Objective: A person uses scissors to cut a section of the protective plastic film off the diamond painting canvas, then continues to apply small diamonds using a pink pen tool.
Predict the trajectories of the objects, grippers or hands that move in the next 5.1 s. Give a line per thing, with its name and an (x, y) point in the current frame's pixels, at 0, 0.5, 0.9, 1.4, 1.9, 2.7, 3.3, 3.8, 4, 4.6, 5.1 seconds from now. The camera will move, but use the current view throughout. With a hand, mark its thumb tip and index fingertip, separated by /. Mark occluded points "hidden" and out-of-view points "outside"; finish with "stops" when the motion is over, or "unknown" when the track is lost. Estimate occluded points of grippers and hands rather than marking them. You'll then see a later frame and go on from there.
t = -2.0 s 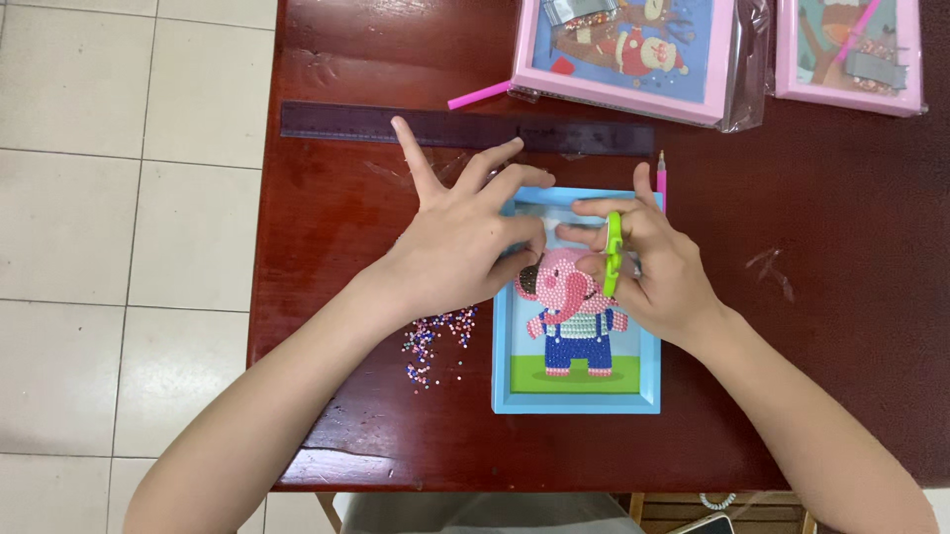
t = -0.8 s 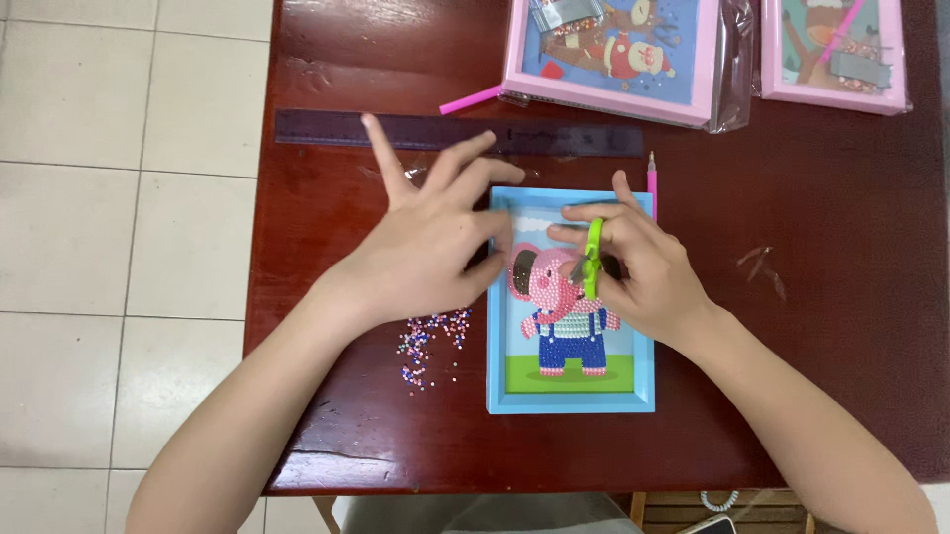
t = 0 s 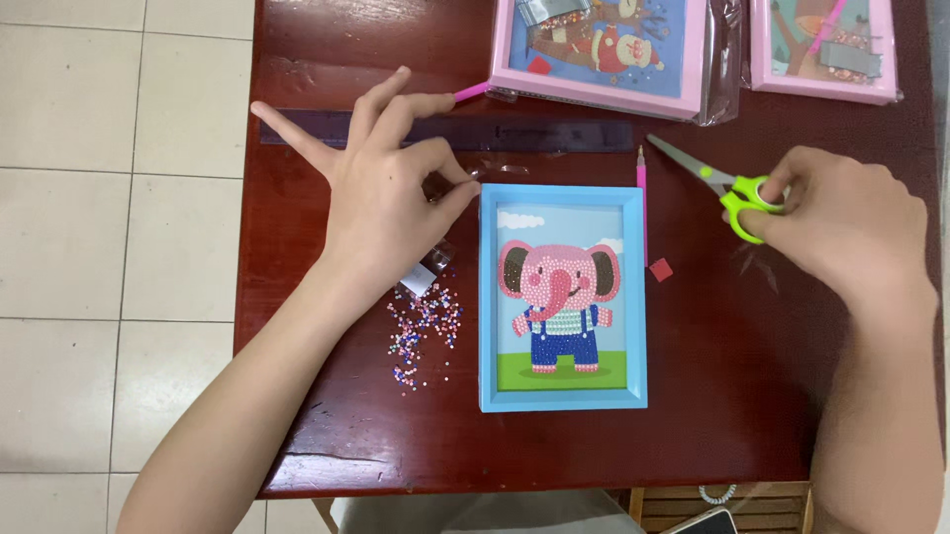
green-handled scissors: (727, 188) (720, 212) (709, 214) (656, 199) stops
pink diamond applicator pen: (643, 205) (643, 205) (643, 205) (643, 218) (647, 212) (660, 197) (443, 222) (389, 263) (338, 294) (322, 293) (339, 275)
left hand: (467, 172)/(455, 191) (484, 179)/(491, 190) (465, 150)/(458, 177) (448, 169)/(480, 174) (470, 175)/(482, 168) (489, 186)/(493, 175) (484, 179)/(479, 191) (482, 177)/(479, 191) (493, 190)/(484, 194) (491, 189)/(470, 191) (492, 192)/(474, 191)
right hand: (748, 220)/(765, 209) (759, 249)/(765, 249) (729, 247)/(735, 252) (655, 213)/(659, 217) (662, 228)/(671, 231) (685, 209)/(665, 193) (530, 227)/(504, 214) (491, 263)/(472, 250) (407, 312)/(396, 307) (399, 311)/(397, 313) (408, 300)/(403, 307)

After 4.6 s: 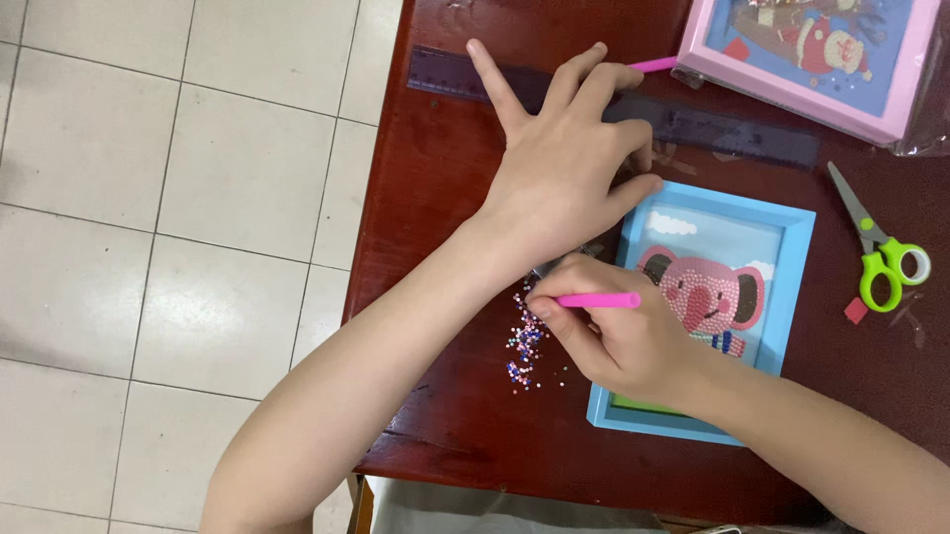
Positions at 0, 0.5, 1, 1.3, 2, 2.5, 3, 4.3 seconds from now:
pink diamond applicator pen: (585, 301) (603, 283) (667, 248) (723, 244) (722, 254) (711, 254) (695, 267) (829, 200)
left hand: (656, 178)/(631, 177) (657, 183)/(636, 177) (657, 173)/(637, 179) (660, 175)/(637, 176) (651, 173)/(633, 181) (649, 173)/(631, 179) (649, 170)/(629, 179) (668, 256)/(668, 174)
right hand: (543, 303)/(536, 303) (559, 293)/(544, 297) (625, 258)/(601, 268) (679, 249)/(651, 260) (687, 252)/(679, 263) (674, 253)/(670, 262) (665, 263)/(660, 266) (782, 193)/(755, 214)

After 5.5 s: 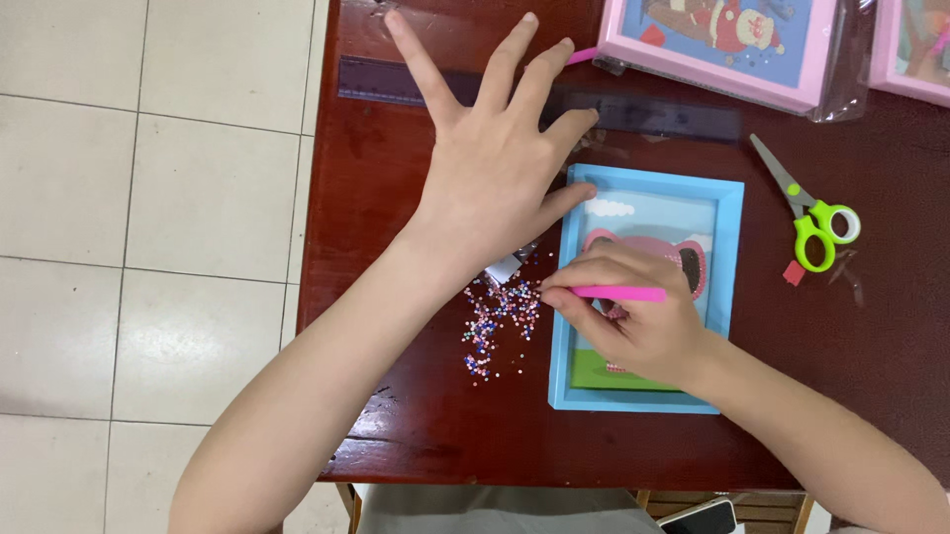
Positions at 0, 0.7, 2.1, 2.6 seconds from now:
pink diamond applicator pen: (603, 292) (688, 223) (673, 236) (669, 243)
right hand: (550, 292)/(547, 289) (635, 228)/(627, 242) (624, 241)/(617, 248) (619, 244)/(614, 248)

